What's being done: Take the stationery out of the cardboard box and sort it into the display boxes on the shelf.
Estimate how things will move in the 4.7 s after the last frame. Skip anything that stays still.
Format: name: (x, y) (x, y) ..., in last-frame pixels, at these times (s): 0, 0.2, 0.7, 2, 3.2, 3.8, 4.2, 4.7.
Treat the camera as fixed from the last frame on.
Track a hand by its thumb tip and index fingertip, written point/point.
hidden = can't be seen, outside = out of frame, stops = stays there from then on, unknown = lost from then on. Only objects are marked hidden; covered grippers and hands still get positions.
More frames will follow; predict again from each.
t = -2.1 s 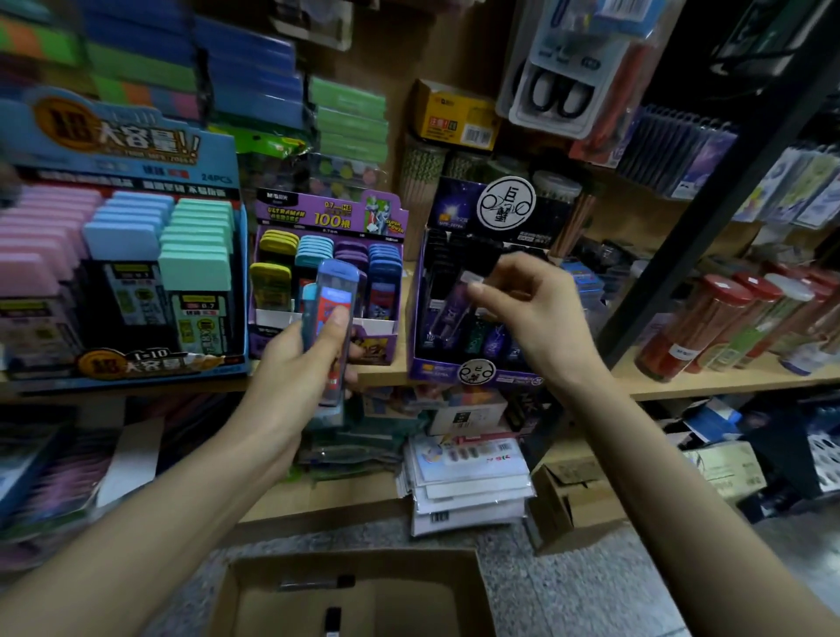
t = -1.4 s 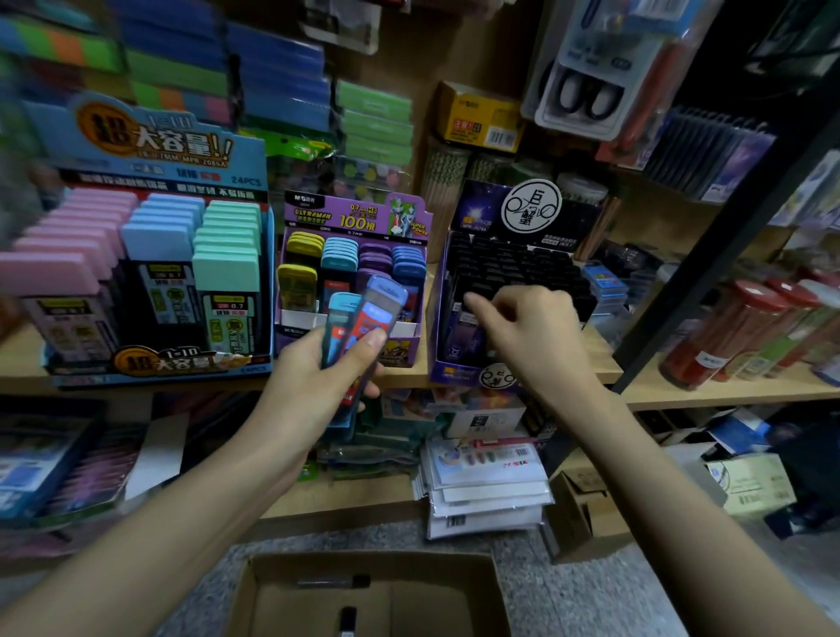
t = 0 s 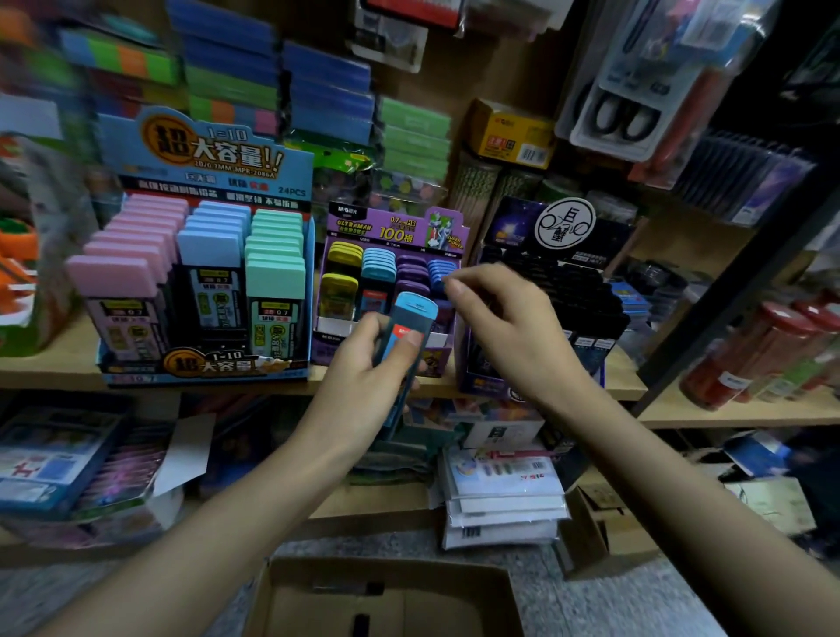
teal lead case: (406, 344) (428, 346) (381, 280) hidden hidden hidden hidden hidden
blue lead tube with black cap: (349, 587) (349, 587) (349, 587) (349, 587) (349, 587) (344, 600) (351, 607) outside
blue-purple lead tube with dark cap: (360, 626) (360, 626) (360, 626) (360, 626) (360, 626) outside outside (380, 580)
galaxy-blue lead tube with black cap: hidden hidden hidden outside outside outside outside (365, 579)
dark teal lead tube with black cap: hidden hidden hidden outside (416, 618) (377, 616) (381, 612) (440, 597)
left hand: (414, 323)/(420, 326) (441, 337)/(442, 340) (370, 384)/(352, 333) outside outside outside outside (396, 617)/(372, 596)
right hand: (446, 287)/(440, 285) (437, 306)/(433, 301) (390, 238)/(387, 232) outside (409, 632)/(424, 599) (381, 624)/(380, 592) (377, 628)/(382, 608) outside/(419, 622)

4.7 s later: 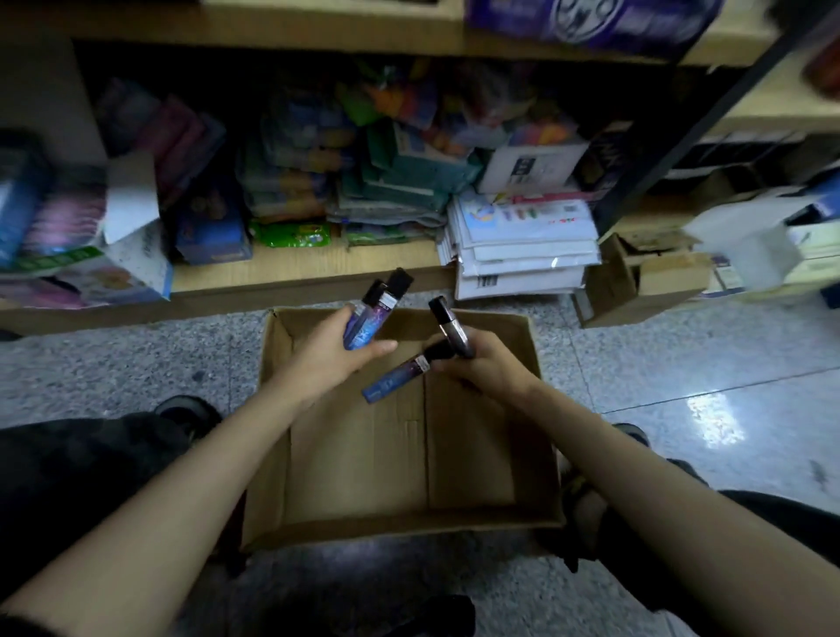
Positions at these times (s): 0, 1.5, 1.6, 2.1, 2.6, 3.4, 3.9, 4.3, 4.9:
blue lead tube with black cap: (404, 373) outside outside outside outside outside outside stops
blue-purple lead tube with dark cap: (378, 307) outside outside outside outside outside outside outside outside
galaxy-blue lead tube with black cap: (362, 310) outside outside outside outside outside outside outside outside
dark teal lead tube with black cap: (450, 327) outside outside outside outside outside stops
left hand: (401, 343)/(376, 330) outside outside outside outside outside outside outside outside
right hand: (435, 366)/(429, 350) outside outside outside outside outside outside outside outside

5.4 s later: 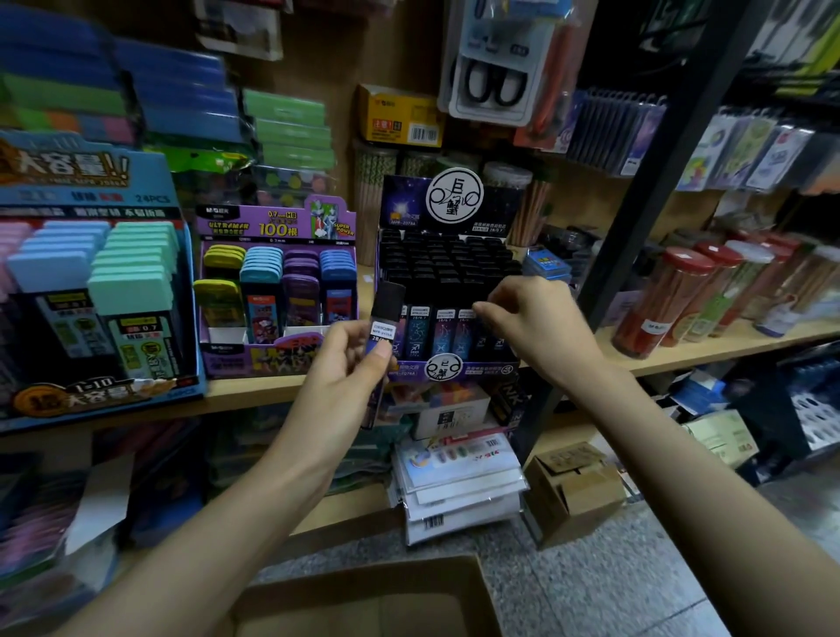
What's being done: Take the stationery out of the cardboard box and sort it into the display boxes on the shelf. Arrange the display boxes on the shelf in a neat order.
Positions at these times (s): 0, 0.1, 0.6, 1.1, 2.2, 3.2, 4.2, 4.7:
galaxy-blue lead tube with black cap: (383, 335) (392, 335) (517, 296) (501, 315) (517, 289) stops
left hand: (381, 337)/(387, 325) (393, 339)/(394, 326) (410, 342)/(384, 315) (405, 363)/(385, 322) (412, 250)/(377, 230) (409, 238)/(387, 219) (378, 333)/(370, 312) (299, 370)/(287, 335)
right hand: (475, 296)/(487, 305) (472, 277)/(477, 294) (526, 259)/(528, 248) (506, 283)/(501, 274) (514, 240)/(513, 236) (480, 245)/(482, 226) (533, 288)/(527, 285) (436, 361)/(435, 351)

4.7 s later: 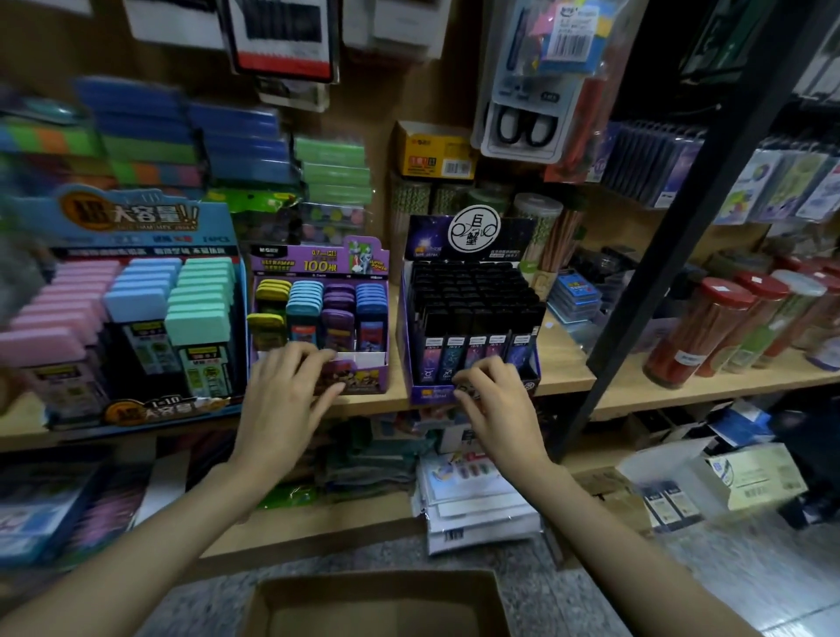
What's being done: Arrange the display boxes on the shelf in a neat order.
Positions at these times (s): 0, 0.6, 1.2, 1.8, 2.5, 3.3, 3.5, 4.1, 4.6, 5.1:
teal lead case: (303, 327) (303, 327) (303, 327) (303, 327) (303, 327) (303, 327) (311, 357) (315, 348) (305, 339) (305, 339)
galaxy-blue lead tube with black cap: (518, 349) (518, 349) (544, 350) (510, 351) stops
purple Ultraman display box: (319, 319) (337, 325) (336, 324) (335, 327) (341, 326) stops
left hand: (333, 392)/(324, 360) (359, 387)/(352, 380) (359, 388)/(348, 369) (358, 387)/(347, 370) (301, 356)/(296, 323) (313, 362)/(302, 332) (319, 360)/(307, 346) (312, 352)/(302, 344) (265, 381)/(252, 365) (79, 408)/outside
right hand: (458, 390)/(459, 379) (459, 385)/(454, 380) (553, 335)/(557, 328) (514, 346)/(516, 340) (380, 362)/(368, 335) (369, 344)/(362, 316) (343, 362)/(339, 339) (338, 318)/(342, 332) (344, 396)/(348, 381) (199, 396)/(239, 344)

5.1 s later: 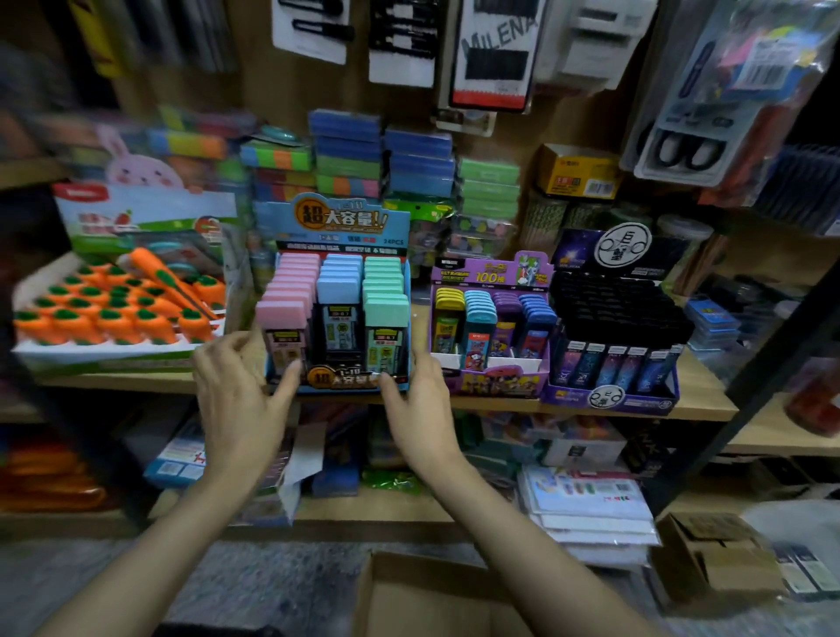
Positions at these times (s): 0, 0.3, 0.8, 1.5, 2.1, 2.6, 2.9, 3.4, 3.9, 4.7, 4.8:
large light blue display box: (336, 297) (335, 298) (343, 302) (348, 305) (344, 304) (346, 305) (350, 305) (345, 304) (347, 302) (359, 298) (358, 298)
left hand: (296, 366)/(248, 342) (317, 363)/(285, 334) (279, 302)/(265, 281) (296, 270)/(286, 244) (313, 285)/(305, 255) (316, 285)/(307, 267) (326, 271)/(316, 250) (289, 241)/(297, 238) (326, 374)/(285, 339) (334, 372)/(309, 341) (336, 371)/(309, 341)
right hand: (381, 369)/(409, 331) (366, 367)/(406, 337) (384, 327)/(422, 298) (376, 269)/(396, 248) (345, 282)/(354, 266) (355, 276)/(363, 257) (359, 277)/(368, 256) (333, 287)/(342, 253) (412, 383)/(414, 378) (480, 393)/(484, 383) (505, 385)/(512, 369)

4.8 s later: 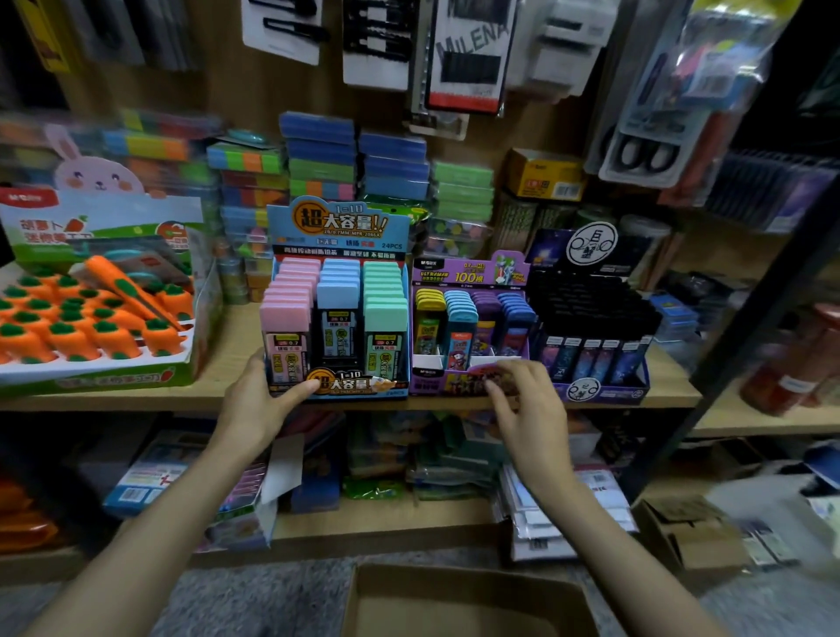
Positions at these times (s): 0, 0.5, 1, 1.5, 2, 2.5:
left hand: (317, 378)/(287, 349) (318, 380)/(294, 353) (435, 343)/(432, 294) (463, 341)/(447, 284) (449, 371)/(427, 323) (456, 374)/(430, 325)
right hand: (489, 383)/(495, 367) (481, 379)/(493, 374) (522, 350)/(524, 315) (518, 333)/(511, 295) (637, 349)/(662, 310) (637, 376)/(641, 324)

